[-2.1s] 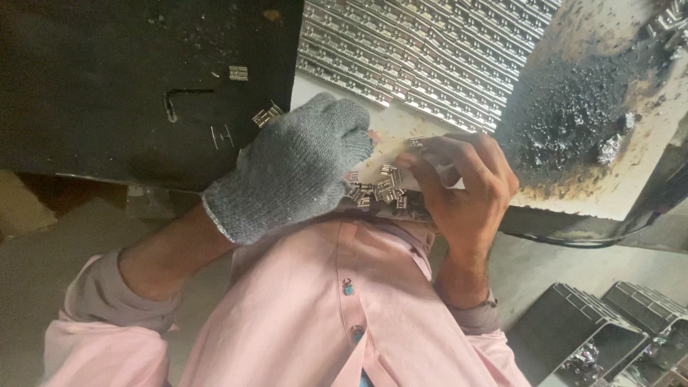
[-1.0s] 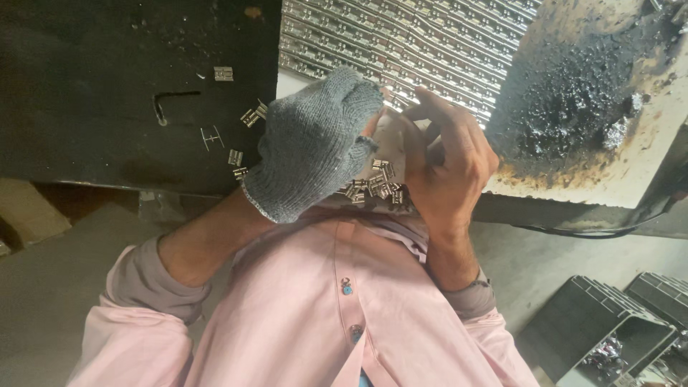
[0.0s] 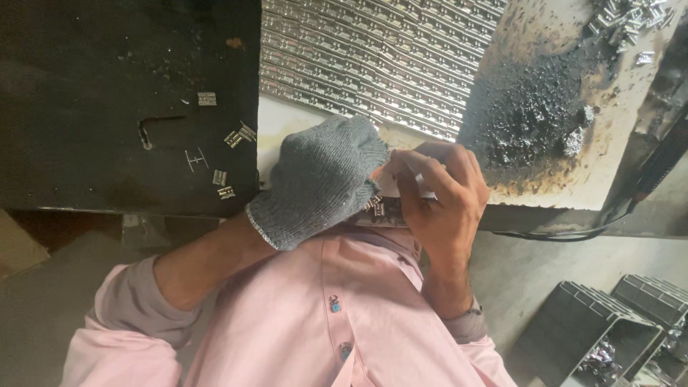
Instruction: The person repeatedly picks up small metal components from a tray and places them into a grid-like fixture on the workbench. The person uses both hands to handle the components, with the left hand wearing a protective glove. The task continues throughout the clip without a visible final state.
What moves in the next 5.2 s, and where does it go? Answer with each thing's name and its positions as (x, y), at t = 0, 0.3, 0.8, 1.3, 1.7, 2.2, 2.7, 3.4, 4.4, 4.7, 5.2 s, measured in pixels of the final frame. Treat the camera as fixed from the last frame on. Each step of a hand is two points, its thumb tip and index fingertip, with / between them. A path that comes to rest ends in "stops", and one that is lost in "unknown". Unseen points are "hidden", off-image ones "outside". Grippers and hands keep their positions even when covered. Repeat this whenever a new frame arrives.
small metal clip: (232, 139) (232, 139) (232, 139) (232, 139) (285, 136) (280, 123) hidden hidden hidden hidden hidden
small metal clip: (385, 147) (386, 144) (388, 127) hidden hidden hidden hidden hidden hidden hidden hidden
small metal clip: hidden hidden hidden hidden (323, 147) (302, 131) (296, 106) hidden hidden hidden hidden
small metal clip: hidden hidden hidden hidden hidden hidden hidden hidden (341, 156) (338, 150) (328, 119)
left hand: (371, 178)/(376, 154) (372, 175)/(375, 147) (375, 167)/(380, 128) (316, 198)/(310, 186) (292, 146)/(289, 125) (284, 134)/(275, 112) (284, 108)/(262, 78) (253, 150)/(239, 129) (287, 186)/(291, 166) (300, 177)/(303, 161) (320, 152)/(318, 107)
right hand: (405, 167)/(402, 151) (407, 171)/(410, 155) (402, 143)/(414, 125) (372, 206)/(367, 196) (338, 155)/(337, 147) (321, 145)/(309, 129) (312, 120)/(303, 101) (321, 214)/(310, 199) (355, 157)/(353, 150) (354, 160)/(336, 144) (345, 137)/(334, 119)

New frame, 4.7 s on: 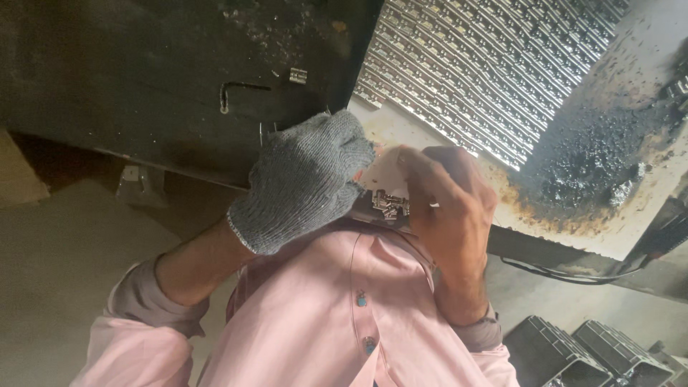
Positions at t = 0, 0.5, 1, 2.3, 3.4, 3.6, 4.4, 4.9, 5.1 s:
small metal clip: (298, 76) (298, 76) hidden (268, 113) hidden hidden (397, 162) (405, 139) hidden
H-shaped metal wire piece: (265, 132) (265, 132) (265, 132) (265, 132) (163, 127) hidden hidden hidden hidden
small metal clip: (401, 154) (396, 120) hidden hidden hidden hidden hidden hidden hidden
left hand: (353, 171)/(362, 156) (379, 151)/(395, 107) (301, 84)/(313, 68) (257, 108)/(256, 108) (159, 126)/(152, 119) (306, 186)/(297, 169) (389, 173)/(391, 152) (393, 163)/(400, 136) (394, 167)/(405, 123)
right hand: (412, 167)/(404, 148) (407, 141)/(406, 122) (406, 134)/(413, 121) (323, 184)/(314, 170) (254, 263)/(251, 254) (327, 192)/(324, 167) (432, 170)/(439, 167) (421, 166)/(424, 144) (421, 150)/(431, 131)

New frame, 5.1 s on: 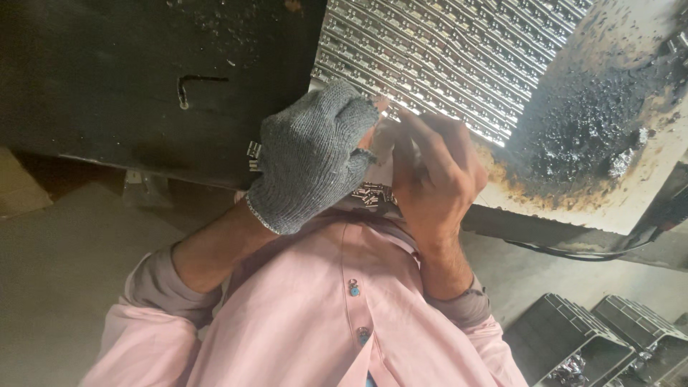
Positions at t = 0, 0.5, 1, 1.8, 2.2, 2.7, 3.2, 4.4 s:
small metal clip: (254, 149) (254, 149) (254, 149) (322, 158) (354, 162) (410, 127) hidden hidden
small metal clip: hidden hidden hidden (359, 191) (417, 161) (423, 131) hidden hidden
left hand: (375, 152)/(379, 105) (373, 146)/(372, 112) (257, 111)/(245, 95) (341, 174)/(340, 162) (337, 180)/(348, 168) (398, 140)/(417, 109) (380, 158)/(383, 145) (312, 204)/(319, 185)
right hand: (401, 132)/(408, 111) (472, 159)/(474, 140) (447, 210)/(438, 207) (364, 203)/(369, 194) (427, 176)/(428, 155) (419, 141)/(437, 122) (448, 173)/(458, 173) (441, 182)/(444, 173)

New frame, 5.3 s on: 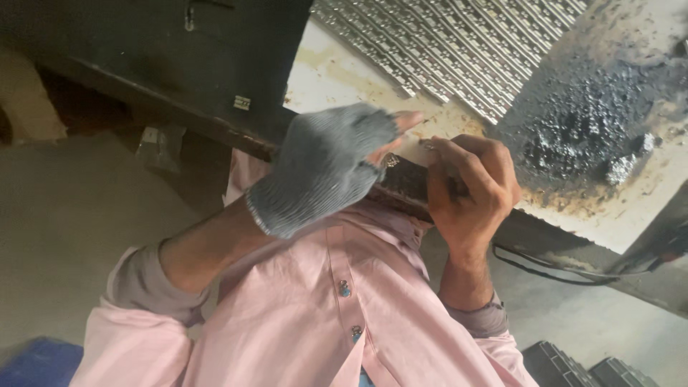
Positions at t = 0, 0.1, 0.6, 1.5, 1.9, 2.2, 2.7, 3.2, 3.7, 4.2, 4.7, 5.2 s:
small metal clip: (427, 144) (426, 143) (423, 127) hidden hidden hidden hidden hidden hidden hidden hidden hidden
small metal clip: hidden hidden hidden hidden (404, 185) (423, 176) (418, 161) hidden hidden hidden hidden hidden
small metal clip: hidden hidden hidden hidden hidden (386, 170) (356, 130) (322, 84) hidden hidden hidden hidden
left hand: (390, 153)/(401, 127) (407, 145)/(411, 118) (392, 149)/(406, 116) (357, 178)/(384, 155) (358, 176)/(360, 168) (360, 176)/(367, 169) (351, 152)/(341, 142) (331, 97)/(315, 70) (330, 55)/(314, 12) (337, 51)/(324, 18) (343, 50)/(332, 20) (273, 108)/(270, 69)
right hand: (440, 164)/(441, 142) (442, 163)/(442, 142) (430, 147)/(434, 129) (384, 189)/(395, 173) (407, 185)/(416, 182) (423, 178)/(431, 179) (423, 165)/(429, 148) (364, 112)/(356, 91) (360, 77)/(371, 41) (358, 71)/(375, 28) (360, 68)/(379, 25) (343, 157)/(353, 147)

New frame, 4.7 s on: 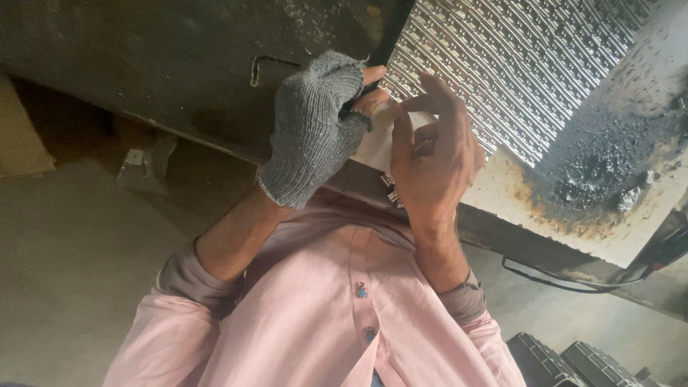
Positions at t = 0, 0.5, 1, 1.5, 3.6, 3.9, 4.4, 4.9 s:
small metal clip: (301, 150) (301, 150) (306, 138) (392, 149) hidden hidden hidden hidden
left hand: (388, 97)/(379, 70) (316, 150)/(316, 114) (312, 163)/(300, 149) (380, 170)/(387, 150) unknown
right hand: (400, 112)/(428, 79) (380, 192)/(391, 183) (389, 194)/(383, 183) (403, 185)/(403, 179) (409, 131)/(437, 109) (449, 82)/(457, 48) (464, 52)/(453, 23) (465, 52)/(448, 13)

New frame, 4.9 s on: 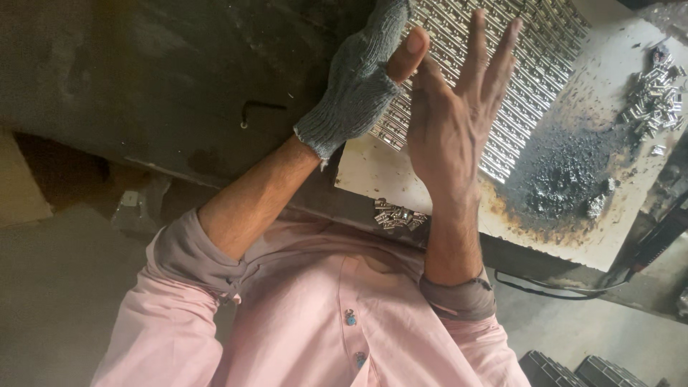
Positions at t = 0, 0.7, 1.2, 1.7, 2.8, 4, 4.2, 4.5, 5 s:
small metal clip: hidden hidden hidden hidden hidden (424, 198) (427, 195) (426, 193) (426, 172)
small metal clip: hidden hidden hidden hidden hidden (412, 184) (413, 185) (413, 185) (417, 167)
right hand: (433, 85)/(413, 54) (430, 236)/(434, 225) (414, 227)/(427, 224) (429, 215)/(432, 199) (412, 169)/(443, 149) (435, 213)/(432, 198) (432, 215)/(433, 199) (428, 206)/(434, 187) (430, 186)/(440, 171)

